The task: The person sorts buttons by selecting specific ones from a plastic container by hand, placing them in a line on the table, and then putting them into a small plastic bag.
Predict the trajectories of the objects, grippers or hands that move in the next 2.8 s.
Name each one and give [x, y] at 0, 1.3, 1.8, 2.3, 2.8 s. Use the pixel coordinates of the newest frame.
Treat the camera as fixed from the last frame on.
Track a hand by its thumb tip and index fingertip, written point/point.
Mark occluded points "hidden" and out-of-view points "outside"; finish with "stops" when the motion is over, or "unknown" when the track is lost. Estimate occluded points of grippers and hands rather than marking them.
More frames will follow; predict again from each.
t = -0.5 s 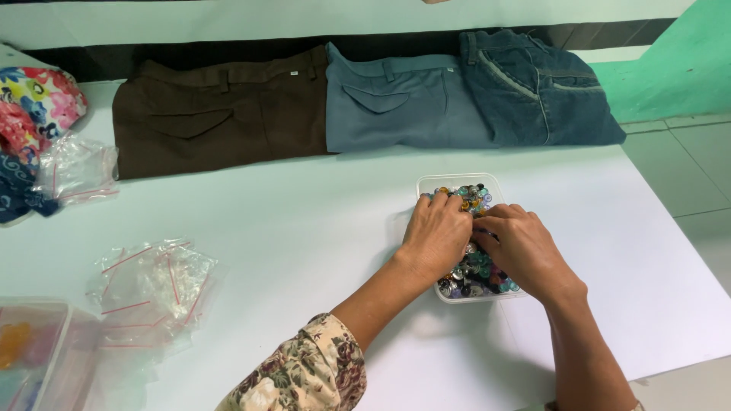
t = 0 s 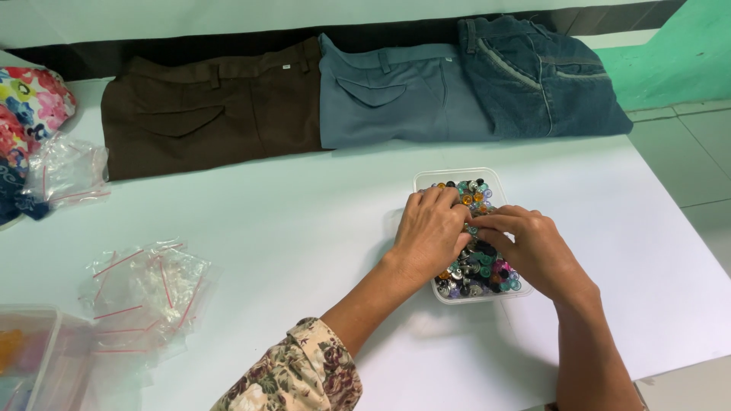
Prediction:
left hand: [463, 235]/[462, 225] [324, 257]/[322, 249] [384, 229]/[387, 223] [425, 224]/[425, 217] [425, 221]/[425, 218]
right hand: [485, 235]/[474, 223] [338, 254]/[323, 243] [426, 224]/[413, 216] [453, 236]/[450, 226] [481, 218]/[475, 213]

